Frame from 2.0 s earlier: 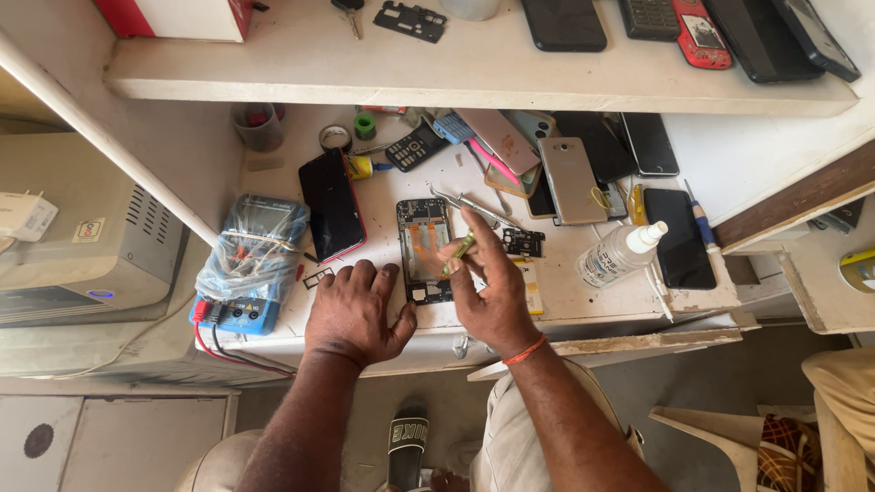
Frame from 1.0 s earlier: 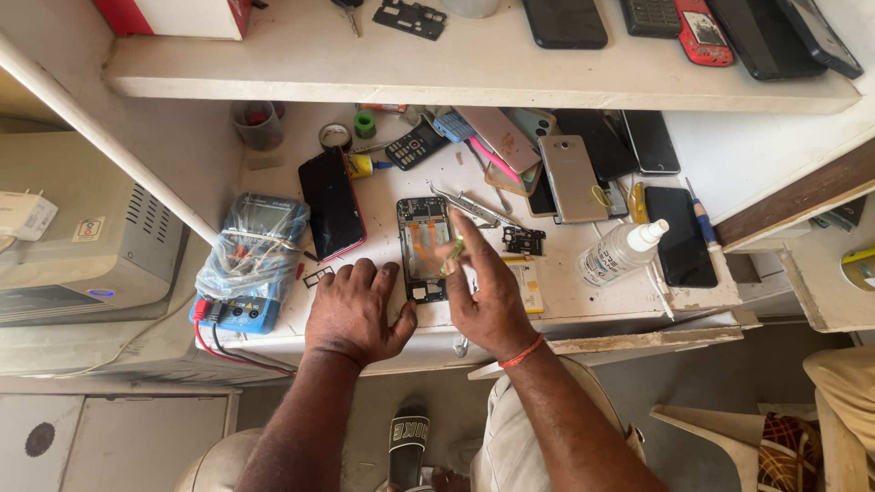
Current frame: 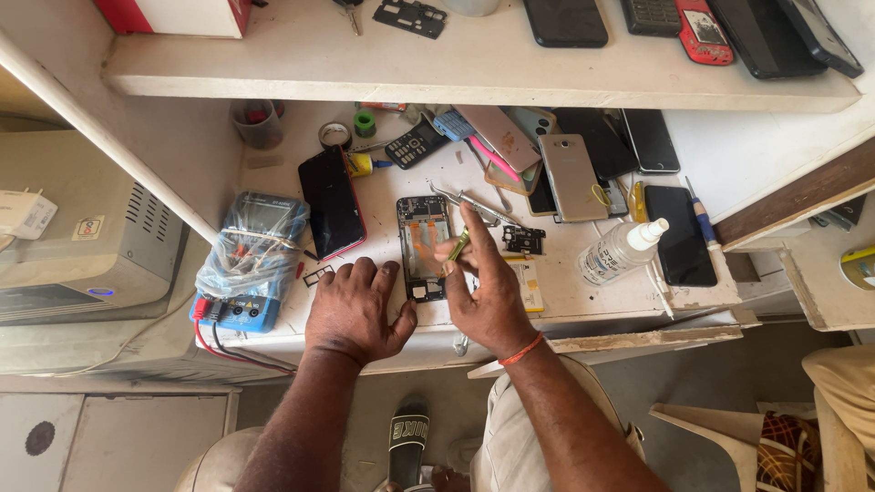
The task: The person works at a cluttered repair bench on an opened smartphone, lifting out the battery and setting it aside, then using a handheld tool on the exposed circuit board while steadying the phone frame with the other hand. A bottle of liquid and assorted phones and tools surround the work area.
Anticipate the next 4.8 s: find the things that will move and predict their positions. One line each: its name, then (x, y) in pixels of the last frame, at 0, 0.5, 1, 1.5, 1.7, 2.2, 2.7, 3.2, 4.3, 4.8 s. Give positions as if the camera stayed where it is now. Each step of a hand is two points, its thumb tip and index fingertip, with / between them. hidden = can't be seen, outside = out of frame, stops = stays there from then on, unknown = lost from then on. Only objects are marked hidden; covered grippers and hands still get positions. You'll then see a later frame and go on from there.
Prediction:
small green screwdriver: (459, 246) (462, 245) (464, 244) (470, 245) (463, 246) (457, 249) (437, 257) (442, 252) (447, 247) (451, 244)
right hand: (442, 264)/(464, 206) (450, 257)/(469, 203) (450, 256)/(471, 202) (456, 256)/(484, 204) (448, 258)/(475, 207) (444, 261)/(465, 209) (432, 268)/(431, 223) (434, 263)/(435, 222) (428, 262)/(444, 212) (438, 257)/(455, 204)

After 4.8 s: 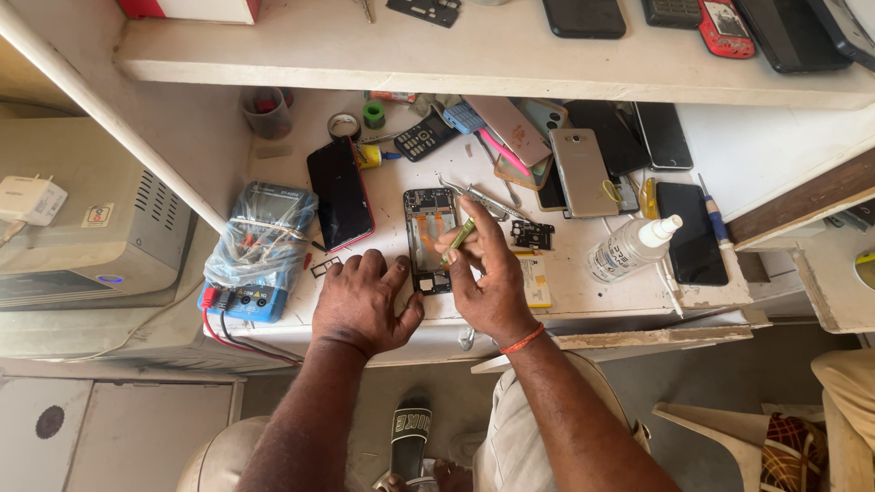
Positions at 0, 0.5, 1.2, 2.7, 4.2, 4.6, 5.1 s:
right hand: (446, 251)/(465, 197) (442, 258)/(462, 202) (442, 253)/(467, 199) (448, 253)/(467, 201) (448, 250)/(483, 189) (454, 250)/(488, 190) (435, 268)/(458, 206)

